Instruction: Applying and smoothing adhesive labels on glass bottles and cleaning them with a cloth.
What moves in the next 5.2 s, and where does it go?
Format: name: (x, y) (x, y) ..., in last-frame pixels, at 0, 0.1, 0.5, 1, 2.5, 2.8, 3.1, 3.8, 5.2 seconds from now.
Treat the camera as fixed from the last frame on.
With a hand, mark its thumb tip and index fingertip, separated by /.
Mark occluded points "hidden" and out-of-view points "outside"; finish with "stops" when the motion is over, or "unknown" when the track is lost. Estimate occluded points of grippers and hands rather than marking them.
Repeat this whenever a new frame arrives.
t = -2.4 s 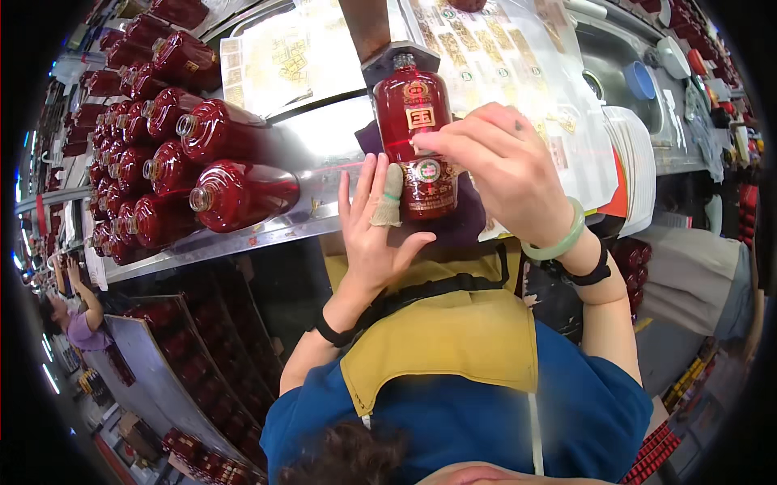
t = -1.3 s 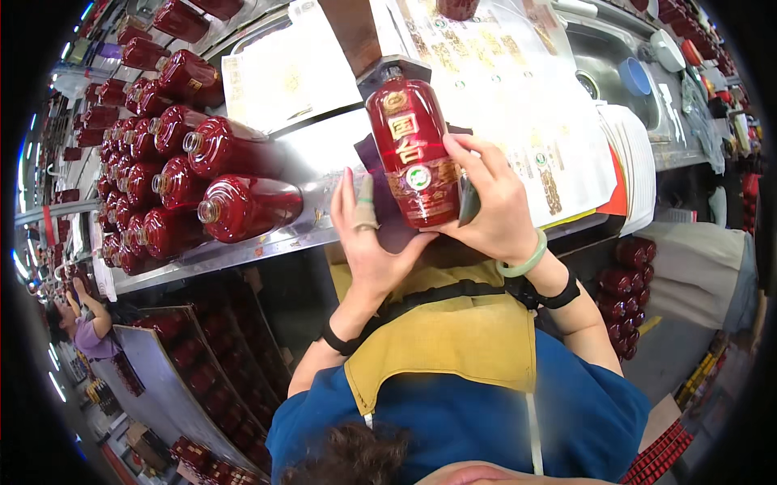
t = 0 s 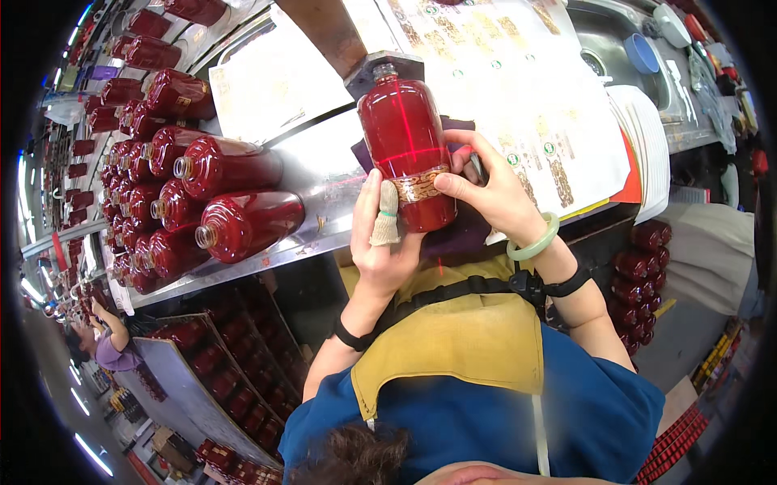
dark green scraper card: (475, 169) (474, 168) (477, 157) (482, 156) (437, 194) (438, 212) (461, 195) (443, 172) (438, 170)
left hand: (418, 215)/(389, 180) (426, 219)/(393, 180) (448, 225)/(428, 176) (425, 208)/(367, 160) (325, 194)/(359, 150) (345, 242)/(356, 157) (451, 257)/(416, 186) (427, 210)/(375, 159) (421, 212)/(386, 171)
right hand: (433, 184)/(440, 142) (432, 184)/(440, 143) (454, 167)/(452, 134) (490, 148)/(486, 128) (451, 238)/(432, 231) (465, 239)/(446, 232) (463, 189)/(475, 155) (456, 213)/(438, 210) (450, 185)/(448, 174)

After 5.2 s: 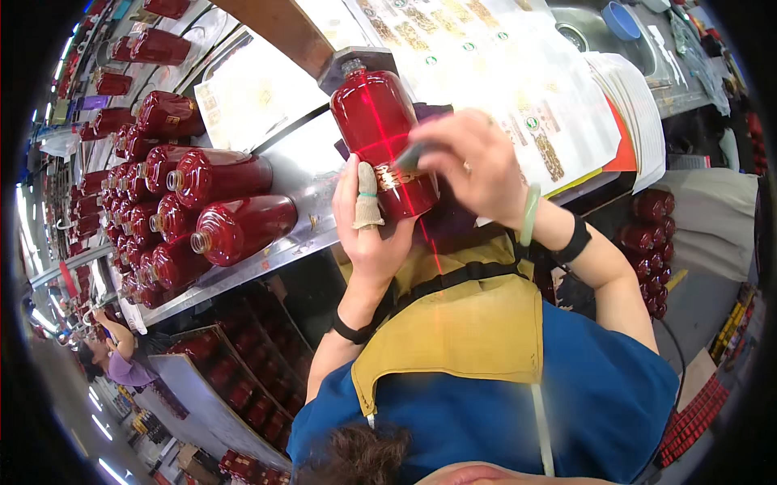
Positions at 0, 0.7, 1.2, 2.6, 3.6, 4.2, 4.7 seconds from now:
dark green scraper card: (415, 155) (405, 196) (408, 164) (433, 155) (433, 157) (429, 143) (388, 192)
left hand: (409, 201)/(367, 163) (419, 205)/(348, 152) (407, 198)/(344, 149) (413, 205)/(388, 160) (396, 167)/(345, 129) (415, 202)/(380, 156) (424, 197)/(354, 158)
right hand: (430, 169)/(425, 158) (427, 194)/(415, 188) (439, 180)/(422, 178) (450, 168)/(442, 154) (452, 170)/(443, 161) (449, 167)/(431, 158) (417, 192)/(404, 180)

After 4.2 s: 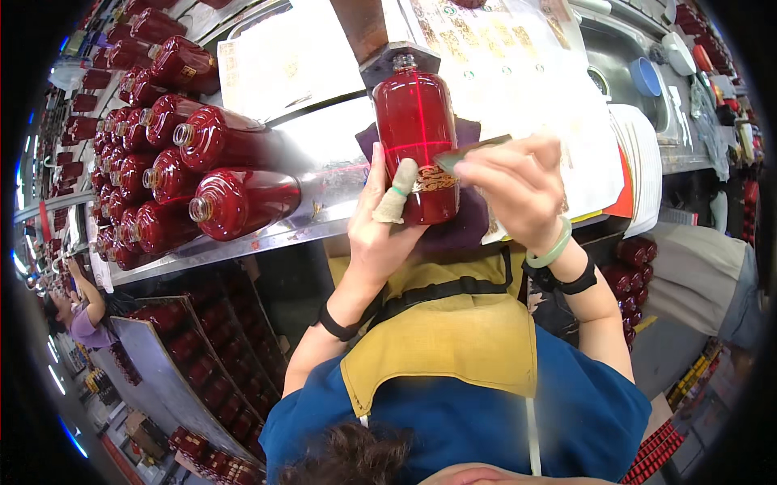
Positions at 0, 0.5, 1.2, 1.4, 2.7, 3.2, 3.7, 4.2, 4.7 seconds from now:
dark green scraper card: (464, 155) (414, 194) (421, 138) hidden hidden (440, 113) (452, 152) (461, 186) (462, 190)
left hand: (426, 208)/(408, 155) (437, 206)/(381, 152) (439, 209)/(382, 159) (437, 210)/(380, 159) (432, 200)/(387, 153) (432, 209)/(380, 150) (428, 206)/(384, 148) (414, 216)/(412, 196) (408, 213)/(390, 182)
right hand: (476, 182)/(465, 170) (441, 200)/(433, 185) (442, 160)/(432, 143) (437, 213)/(423, 208) (443, 222)/(429, 209) (450, 148)/(440, 133) (441, 226)/(432, 222) (473, 209)/(464, 203) (471, 221)/(459, 215)

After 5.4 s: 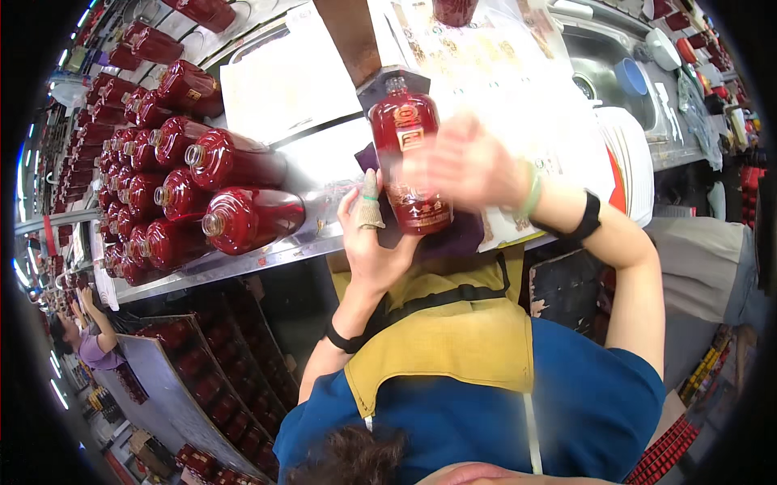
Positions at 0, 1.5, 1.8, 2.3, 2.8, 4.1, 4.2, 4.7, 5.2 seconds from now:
dark green scraper card: hidden (423, 243) (447, 184) (499, 138) (501, 181) hidden hidden (476, 147) (461, 137)
square gold character label: hidden hidden hidden hidden hidden (375, 166) (382, 166) (423, 161) (416, 153)
left hand: (414, 223)/(376, 175) (407, 218)/(372, 161) (416, 216)/(379, 163) (429, 227)/(399, 167) (336, 119)/(310, 106) (388, 169)/(360, 120) (396, 170)/(368, 123) (404, 147)/(373, 112) (401, 135)/(369, 105)
right hand: (423, 187)/(412, 182) (447, 218)/(439, 213) (459, 189)/(463, 183) (503, 134)/(506, 120) (459, 185)/(472, 156) (441, 233)/(421, 222) (442, 230)/(428, 219) (439, 153)/(447, 115) (421, 138)/(429, 100)

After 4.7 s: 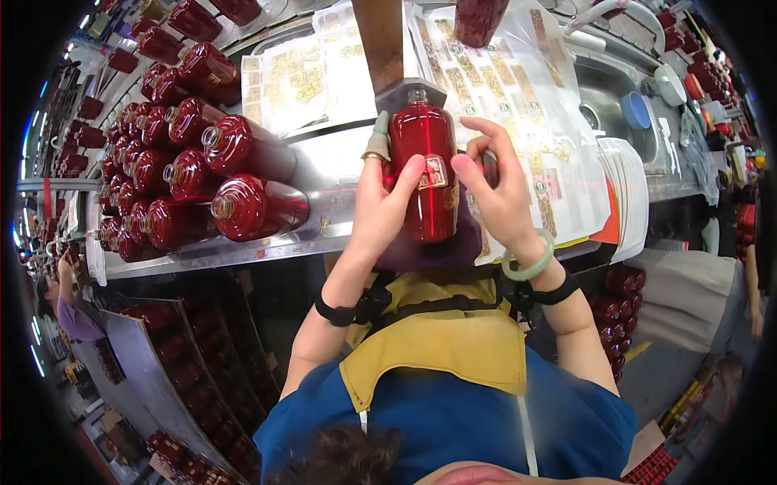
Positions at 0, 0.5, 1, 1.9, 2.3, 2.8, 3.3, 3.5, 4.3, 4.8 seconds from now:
dark green scraper card: (484, 164) (471, 153) (472, 154) (474, 154) (477, 155) (475, 155) (475, 155) (476, 155) (455, 209) (454, 211)
square gold character label: (432, 172) (427, 163) (430, 166) (426, 159) stops
left hand: (417, 156)/(389, 119) (415, 144)/(387, 112) (418, 154)/(387, 115) (409, 155)/(395, 126) (390, 148)/(389, 125) (412, 159)/(389, 126) (412, 157)/(390, 125) (412, 158)/(390, 127) (418, 165)/(398, 133) (419, 164)/(398, 133)
right hand: (450, 165)/(461, 130) (434, 149)/(444, 115) (435, 148)/(443, 117) (433, 153)/(444, 117) (443, 147)/(444, 117) (432, 158)/(445, 118) (432, 159)/(445, 117) (433, 161)/(445, 118) (453, 195)/(453, 177) (452, 196)/(453, 178)

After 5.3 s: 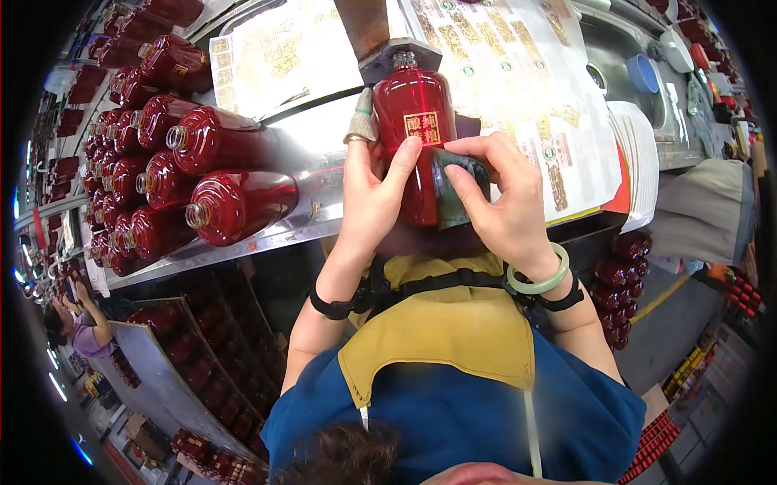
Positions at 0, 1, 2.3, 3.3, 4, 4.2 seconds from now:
dark green scraper card: (459, 187) (474, 117) (471, 115) (471, 115) (468, 104) (438, 117)
left hand: (415, 138)/(383, 98) (420, 137)/(387, 101) (413, 134)/(386, 103) (400, 132)/(386, 104) (429, 139)/(389, 104) (428, 139)/(388, 106)
right hand: (454, 172)/(454, 151) (424, 120)/(443, 107) (423, 121)/(442, 106) (424, 121)/(442, 106) (472, 96)/(454, 65) (457, 110)/(427, 75)

